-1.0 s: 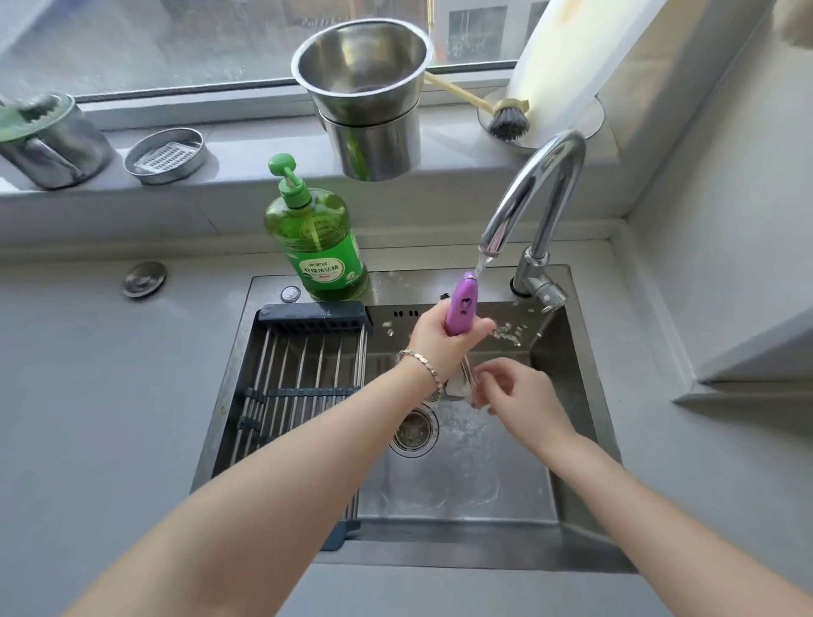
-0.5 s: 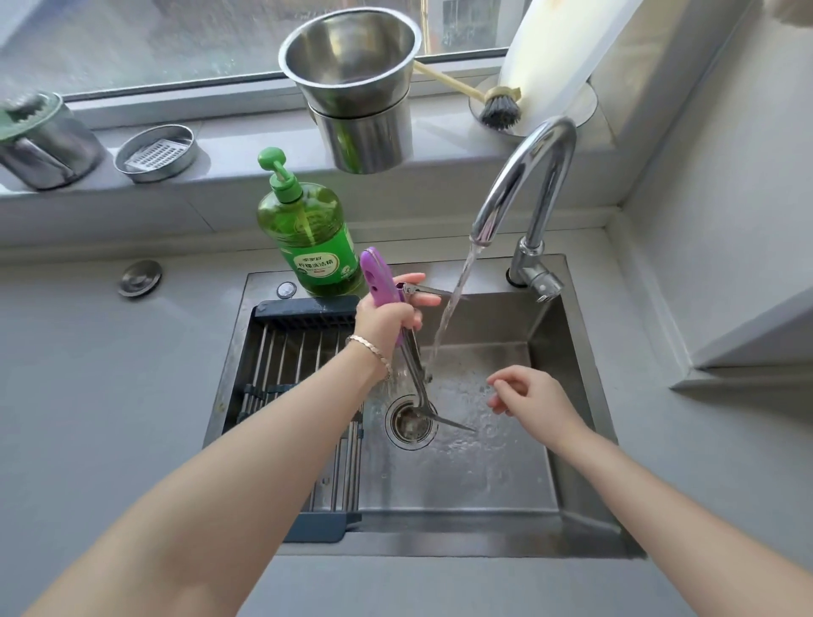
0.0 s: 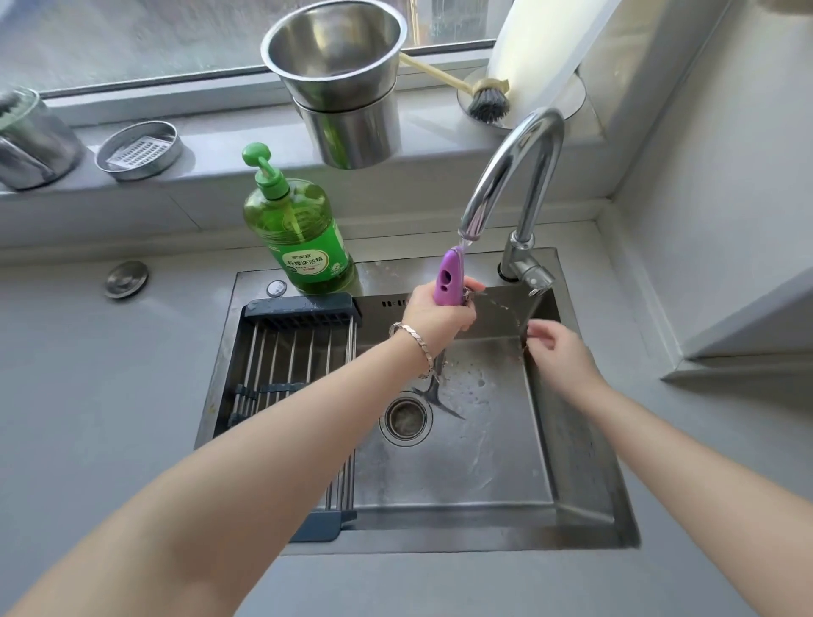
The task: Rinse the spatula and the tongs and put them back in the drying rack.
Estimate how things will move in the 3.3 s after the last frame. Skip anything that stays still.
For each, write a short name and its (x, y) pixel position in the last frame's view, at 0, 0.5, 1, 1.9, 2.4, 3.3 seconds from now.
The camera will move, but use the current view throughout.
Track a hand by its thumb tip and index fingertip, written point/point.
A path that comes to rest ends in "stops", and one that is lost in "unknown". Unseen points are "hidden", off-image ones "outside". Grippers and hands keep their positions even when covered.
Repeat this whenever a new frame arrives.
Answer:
metal spatula with purple handle: (441, 333) (402, 344) (411, 360) (527, 427) (489, 466) (329, 443)
metal tongs: (466, 296) (423, 300) (433, 329) (406, 382) (375, 379) (285, 422)
left hand: (463, 322)/(485, 295) (431, 313)/(420, 296) (442, 331)/(409, 335) (388, 388)/(412, 382) (359, 401)/(373, 375) (288, 454)/(297, 439)
right hand: (530, 342)/(523, 325) (499, 303)/(501, 284) (395, 347)/(381, 364) (537, 438)/(530, 448) (491, 473)/(485, 477) (325, 452)/(323, 451)

